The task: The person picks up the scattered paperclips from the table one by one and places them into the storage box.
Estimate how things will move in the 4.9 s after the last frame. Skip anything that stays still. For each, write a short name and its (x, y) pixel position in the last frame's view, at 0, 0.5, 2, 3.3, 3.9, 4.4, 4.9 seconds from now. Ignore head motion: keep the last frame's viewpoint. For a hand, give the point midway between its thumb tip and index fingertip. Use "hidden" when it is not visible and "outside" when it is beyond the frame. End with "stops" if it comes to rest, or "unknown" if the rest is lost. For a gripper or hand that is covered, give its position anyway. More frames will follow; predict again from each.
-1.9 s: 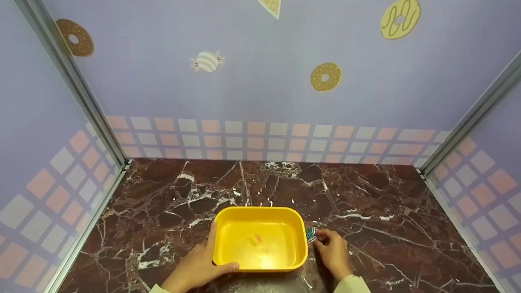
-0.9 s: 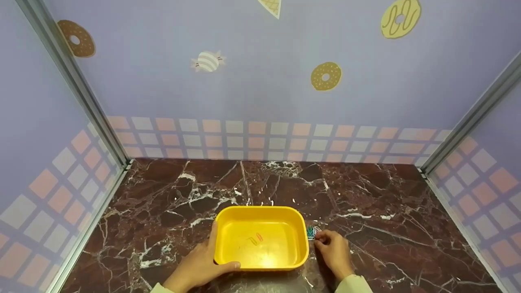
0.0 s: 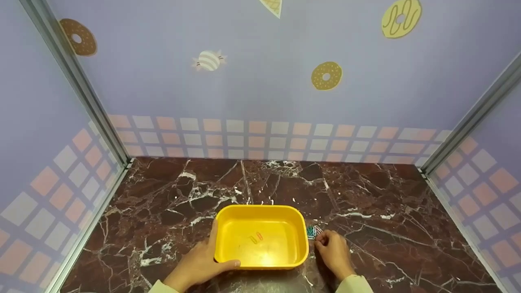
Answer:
red paperclip: hidden (316, 238) (312, 226) (279, 230) (267, 239) stops
right hand: (314, 238) (314, 236) (310, 221) (277, 220) (279, 216) (298, 217) (309, 221)

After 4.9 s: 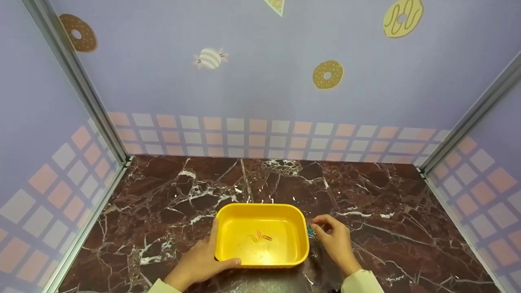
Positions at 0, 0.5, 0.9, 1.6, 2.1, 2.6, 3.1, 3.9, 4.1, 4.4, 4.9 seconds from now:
blue paperclip: (325, 248) (325, 248) (325, 248) (325, 248) (325, 248) (325, 248) (325, 247) (326, 242) (325, 240) (325, 239) (322, 237)
right hand: (309, 220) (316, 224) (320, 228) (324, 236) (324, 240) (321, 243) (322, 245) (322, 239) (321, 238) (321, 237) (317, 234)

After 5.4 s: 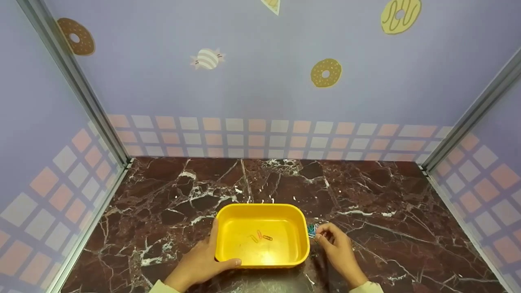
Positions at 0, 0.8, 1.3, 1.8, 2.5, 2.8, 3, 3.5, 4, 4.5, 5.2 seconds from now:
blue paperclip: (317, 234) (301, 228) (290, 225) (281, 223) (274, 223) (270, 226) (260, 237) stops
right hand: (313, 231) (299, 224) (288, 222) (279, 220) (272, 220) (268, 221) (269, 221) (272, 216) (280, 216) (291, 215) (301, 216)

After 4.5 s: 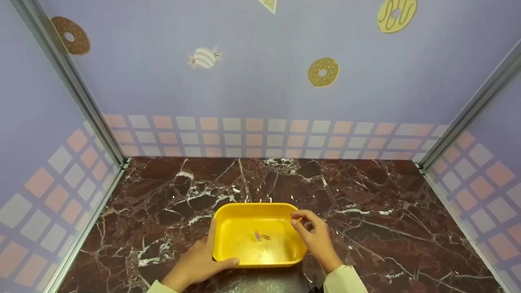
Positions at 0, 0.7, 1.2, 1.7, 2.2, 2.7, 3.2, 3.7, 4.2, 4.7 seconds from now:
right hand: (288, 214) (299, 215) (303, 216) (307, 217) (309, 218) (311, 221) (312, 227) stops

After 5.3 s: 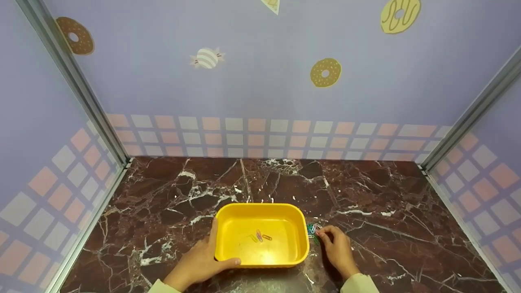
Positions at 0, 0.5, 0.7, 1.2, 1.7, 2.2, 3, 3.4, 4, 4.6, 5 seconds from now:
red paperclip: (318, 233) (318, 233) (318, 232) (316, 229) (313, 226) (310, 224) (303, 221) (297, 220) (289, 221) (282, 220) (278, 219)
right hand: (316, 229) (317, 230) (317, 229) (315, 226) (311, 223) (306, 220) (299, 218) (294, 218) (285, 218) (279, 217) (275, 215)

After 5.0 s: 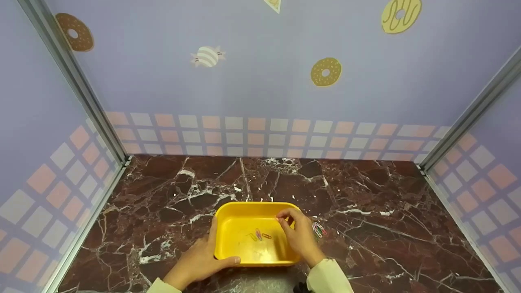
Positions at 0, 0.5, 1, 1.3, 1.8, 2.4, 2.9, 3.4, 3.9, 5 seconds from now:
red paperclip: (278, 217) (274, 219) (270, 222) (268, 224) (264, 229) stops
right hand: (275, 214) (271, 216) (267, 219) (266, 221) (264, 224) (263, 224) (267, 221) (270, 220) (279, 216) (297, 213)

